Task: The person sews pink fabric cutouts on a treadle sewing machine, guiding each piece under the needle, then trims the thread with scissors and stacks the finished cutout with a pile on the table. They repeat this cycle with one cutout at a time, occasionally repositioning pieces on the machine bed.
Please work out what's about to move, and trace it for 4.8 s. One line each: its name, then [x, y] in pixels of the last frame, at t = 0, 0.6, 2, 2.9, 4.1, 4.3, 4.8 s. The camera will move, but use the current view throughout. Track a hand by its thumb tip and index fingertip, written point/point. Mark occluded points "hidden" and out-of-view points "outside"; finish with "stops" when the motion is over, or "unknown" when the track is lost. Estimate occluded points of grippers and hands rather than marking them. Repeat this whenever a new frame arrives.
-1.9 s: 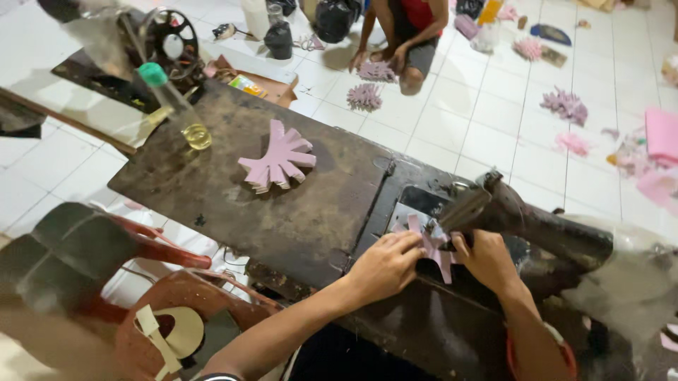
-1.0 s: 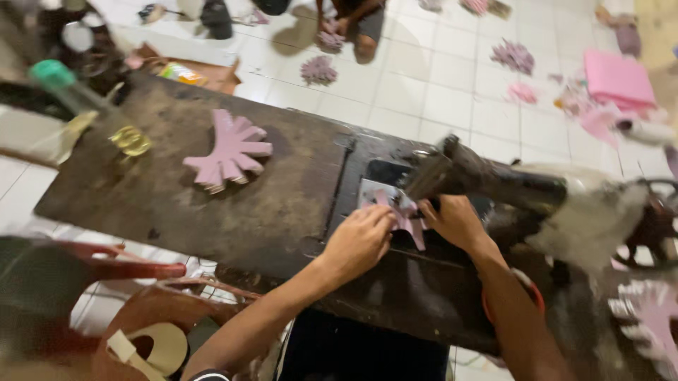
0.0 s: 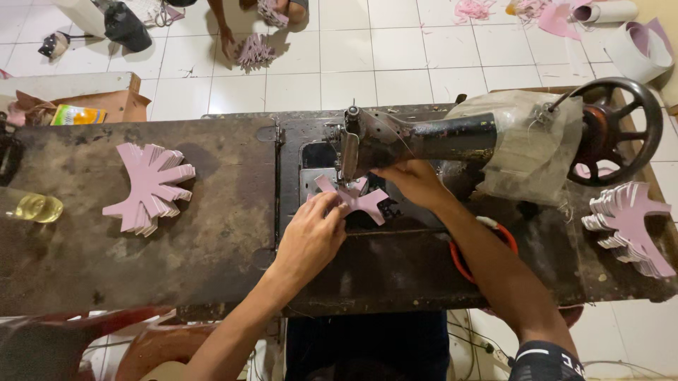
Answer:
pink fabric cutout: [352, 200] [351, 193] [344, 180] [345, 202] [345, 189] [343, 187] [334, 178]
left hand: [342, 225]/[343, 206] [339, 222]/[345, 199] [344, 195]/[345, 168] [372, 246]/[346, 209] [347, 225]/[347, 199] [336, 221]/[340, 199] [322, 180]/[321, 169]
right hand: [378, 170]/[377, 176] [374, 173]/[369, 169] [373, 172]/[366, 165] [376, 174]/[368, 170] [373, 173]/[364, 158] [374, 174]/[365, 169] [374, 173]/[366, 172]

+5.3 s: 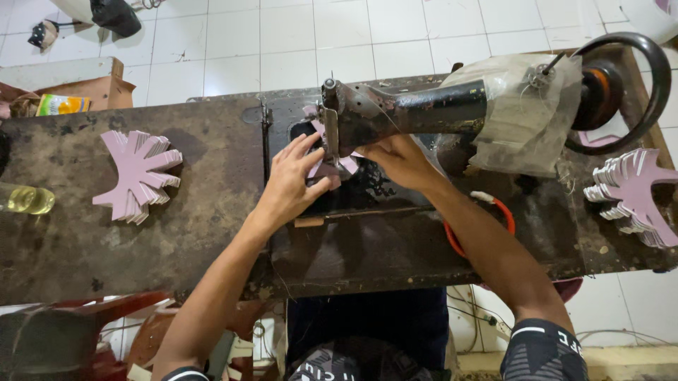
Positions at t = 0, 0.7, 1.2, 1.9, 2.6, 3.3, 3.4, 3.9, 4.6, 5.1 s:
pink fabric cutout: [326, 151] [314, 129] [299, 174] [312, 188] [316, 176] [300, 148] [300, 147] [299, 134] [299, 128] [299, 128]
pink fabric cutout: [132, 173] [132, 173] [132, 173] [132, 173] [132, 173] [132, 173] [132, 173] [132, 173] [118, 170] [302, 225]
left hand: [333, 182]/[327, 150] [327, 171]/[327, 150] [344, 209]/[316, 173] [349, 211]/[329, 184] [328, 204]/[328, 178] [332, 176]/[324, 150] [333, 176]/[325, 150] [328, 174]/[326, 149] [141, 176]/[110, 173] [298, 236]/[295, 209]
right hand: [360, 150]/[349, 132] [361, 150]/[354, 129] [365, 151]/[357, 135] [366, 150]/[358, 131] [364, 152]/[360, 156] [361, 149]/[353, 120] [357, 147]/[347, 130] [630, 71]/[655, 46] [357, 247]/[359, 221] [353, 218]/[353, 186]

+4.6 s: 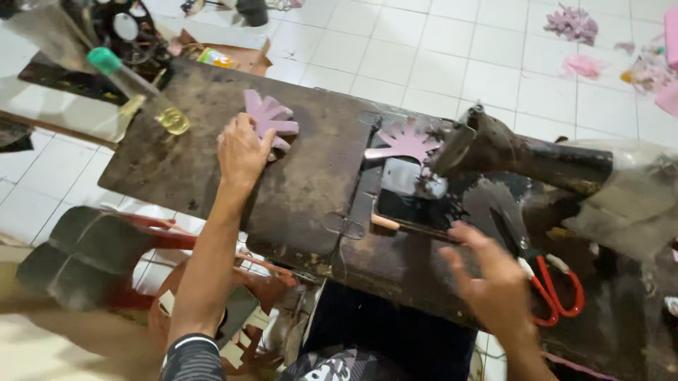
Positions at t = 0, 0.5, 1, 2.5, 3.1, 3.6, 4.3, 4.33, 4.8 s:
pink fabric cutout: [407, 144] [407, 144] [407, 144] [407, 144] [420, 114] [604, 286] outside outside outside
pink fabric cutout: [263, 120] [398, 216] [429, 220] [422, 210] stops
orange-handled scissors: [535, 267] [535, 267] [535, 267] [524, 258] [487, 220] [545, 251] stops
left hand: [273, 131]/[253, 120] [390, 225]/[397, 201] [421, 224]/[425, 193] [413, 151]/[404, 130] [421, 93]/[418, 87] [584, 281]/[567, 263] outside outside outside
right hand: [447, 251]/[460, 229] [442, 229]/[451, 202] [460, 164]/[472, 144] [509, 263]/[530, 236] [473, 227]/[497, 218] [587, 312]/[607, 297] outside outside outside

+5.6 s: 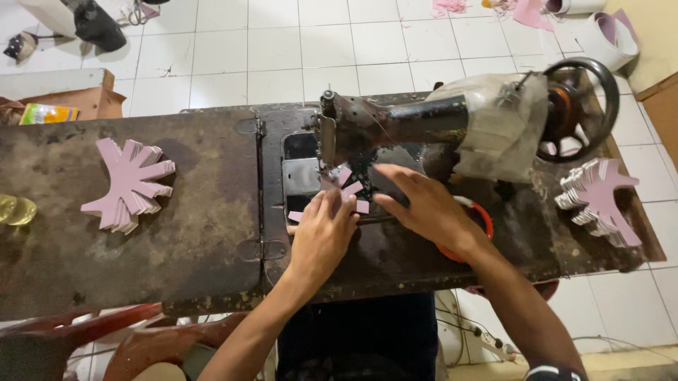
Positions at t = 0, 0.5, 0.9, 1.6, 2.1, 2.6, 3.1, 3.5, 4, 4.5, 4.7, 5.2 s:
pink fabric cutout: [335, 199] [333, 196] [332, 193] [315, 165] [319, 161] [296, 146] [327, 201] [331, 196] [330, 187] [312, 186] [308, 172] [314, 165]
left hand: [356, 218]/[351, 197] [355, 217]/[347, 192] [355, 214]/[348, 187] [309, 197]/[307, 175] [322, 185]/[317, 158] [321, 182]/[312, 157] [353, 226]/[328, 201] [341, 223]/[343, 194] [349, 217]/[348, 190] [332, 211]/[323, 189] [310, 204]/[307, 181] [323, 184]/[323, 155]
right hand: [380, 200]/[383, 170] [369, 163]/[366, 168] [362, 165]/[356, 165] [358, 162]/[353, 163] [355, 165]/[351, 166] [356, 167]/[359, 176] [357, 165]/[352, 166] [355, 165]/[357, 176] [350, 162]/[348, 167] [354, 164]/[350, 169] [353, 163]/[348, 167] [351, 164]/[357, 173]

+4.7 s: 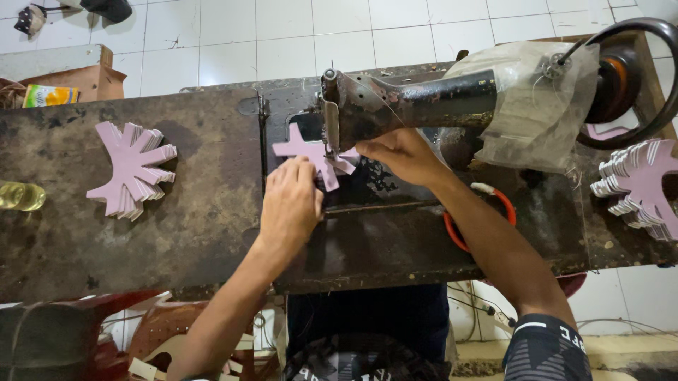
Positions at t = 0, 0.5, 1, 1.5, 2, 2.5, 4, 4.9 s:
pink fabric cutout: [315, 156] [322, 147] [316, 127] [322, 183] [332, 185] [329, 171] [314, 126] [331, 191]
left hand: [316, 192]/[312, 168] [329, 171]/[329, 138] [329, 166]/[328, 141] [355, 220]/[329, 188] [345, 214]/[352, 190] [360, 204]/[353, 186] [327, 165]/[326, 144] [352, 207]/[349, 181]
right hand: [361, 148]/[356, 151] [360, 149]/[367, 158] [360, 148]/[375, 164] [363, 148]/[364, 155] [360, 148]/[385, 166] [360, 149]/[376, 164] [358, 147]/[365, 159] [360, 148]/[377, 167]

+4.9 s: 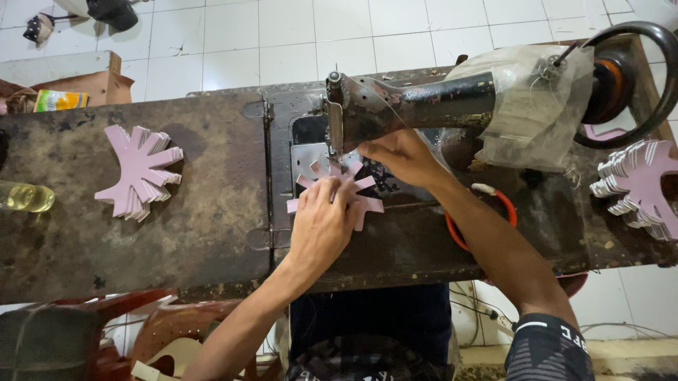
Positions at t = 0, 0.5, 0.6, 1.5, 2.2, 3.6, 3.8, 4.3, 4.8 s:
pink fabric cutout: [335, 190] [336, 182] [336, 179] [330, 156] [331, 152] [346, 177] [346, 172] [337, 168] [328, 152]
left hand: [355, 207]/[352, 181] [361, 207]/[357, 186] [363, 207]/[357, 185] [321, 183]/[318, 152] [335, 172]/[333, 145] [338, 203]/[339, 185] [336, 199]/[340, 181] [323, 195]/[330, 176] [325, 163]/[319, 142]
right hand: [362, 150]/[379, 168] [360, 148]/[391, 163] [360, 149]/[386, 162] [362, 148]/[389, 167] [358, 147]/[361, 155] [361, 149]/[383, 162] [360, 149]/[386, 166] [361, 149]/[369, 164] [360, 149]/[375, 159]

